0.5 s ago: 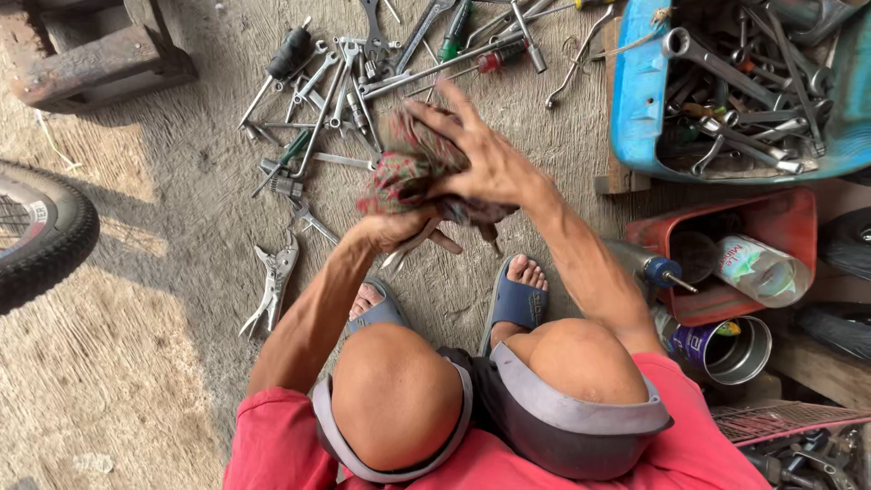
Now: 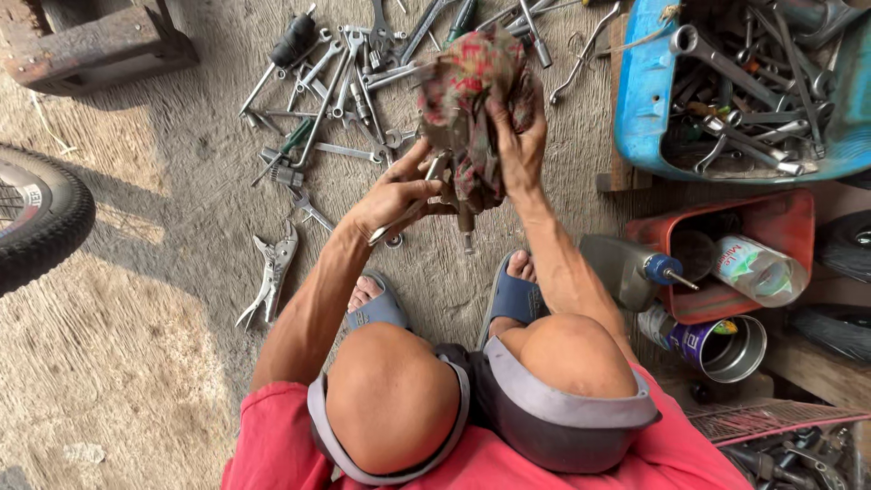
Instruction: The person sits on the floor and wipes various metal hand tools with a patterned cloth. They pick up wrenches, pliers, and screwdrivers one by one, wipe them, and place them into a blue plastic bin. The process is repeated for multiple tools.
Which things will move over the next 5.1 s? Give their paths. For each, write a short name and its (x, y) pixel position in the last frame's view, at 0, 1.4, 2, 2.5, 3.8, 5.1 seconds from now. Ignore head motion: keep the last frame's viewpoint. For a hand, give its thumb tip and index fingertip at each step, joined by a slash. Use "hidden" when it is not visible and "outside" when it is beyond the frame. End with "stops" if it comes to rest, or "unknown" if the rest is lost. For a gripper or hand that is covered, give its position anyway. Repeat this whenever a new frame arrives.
red patterned cloth: (476, 109) (513, 191) (506, 178) (544, 242) (411, 129) (429, 170)
large locking pliers: (446, 170) (346, 111) (379, 56) (800, 112) (770, 119) (770, 119)
green-handled screwdriver: (463, 19) (463, 19) (463, 19) (463, 19) hidden (450, 139)
left hand: (439, 194)/(444, 137) (320, 95)/(357, 76) (408, 34)/(423, 47) (757, 103)/(803, 58) (428, 157)/(416, 137) (444, 226)/(434, 210)
right hand: (474, 118)/(489, 80) (514, 177)/(504, 158) (512, 187)/(522, 172) (540, 226)/(555, 204) (425, 151)/(425, 108) (447, 168)/(442, 149)

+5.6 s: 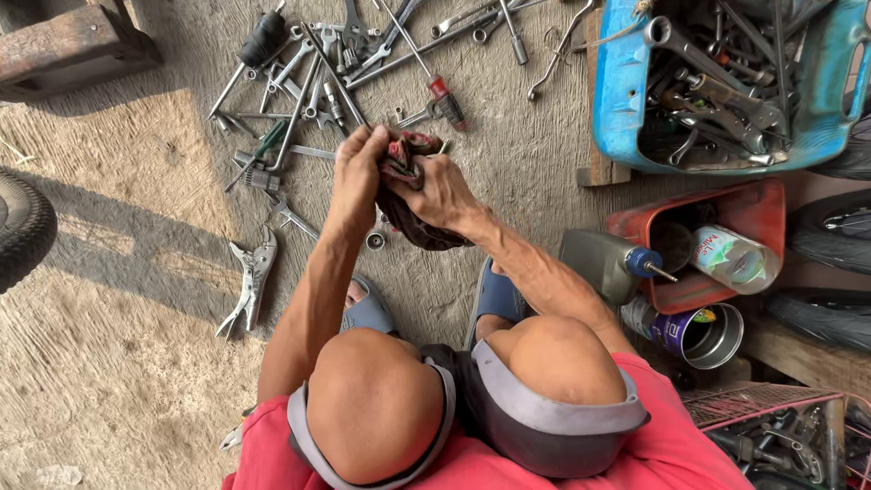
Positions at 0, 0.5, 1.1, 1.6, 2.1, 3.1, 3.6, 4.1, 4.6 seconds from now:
red patterned cloth: (415, 191) (436, 165) (481, 212) (508, 200) (509, 209) (506, 203) (502, 199) (511, 199) (401, 86)
green-handled screwdriver: (374, 139) (403, 239) (563, 96) (615, 42) (540, 116) (664, 21) (781, 37) stops
long metal rod wrench: (415, 54) (415, 54) (415, 54) (415, 54) (415, 54) (415, 54) (425, 37) (360, 58) (346, 29)
left hand: (381, 126)/(398, 135) (423, 182)/(420, 180) (575, 121)/(646, 54) outside (536, 135)/(530, 98) (629, 33)/(641, 12) (453, 24)/outside (401, 19)/(403, 16) (379, 37)/(378, 33)
right hand: (389, 185)/(389, 178) (450, 162)/(443, 152) (470, 164)/(480, 142) (499, 221)/(533, 177) (506, 225)/(525, 197) (515, 232)/(510, 195) (509, 229)/(516, 192) (514, 216)/(529, 204) (391, 114)/(383, 95)

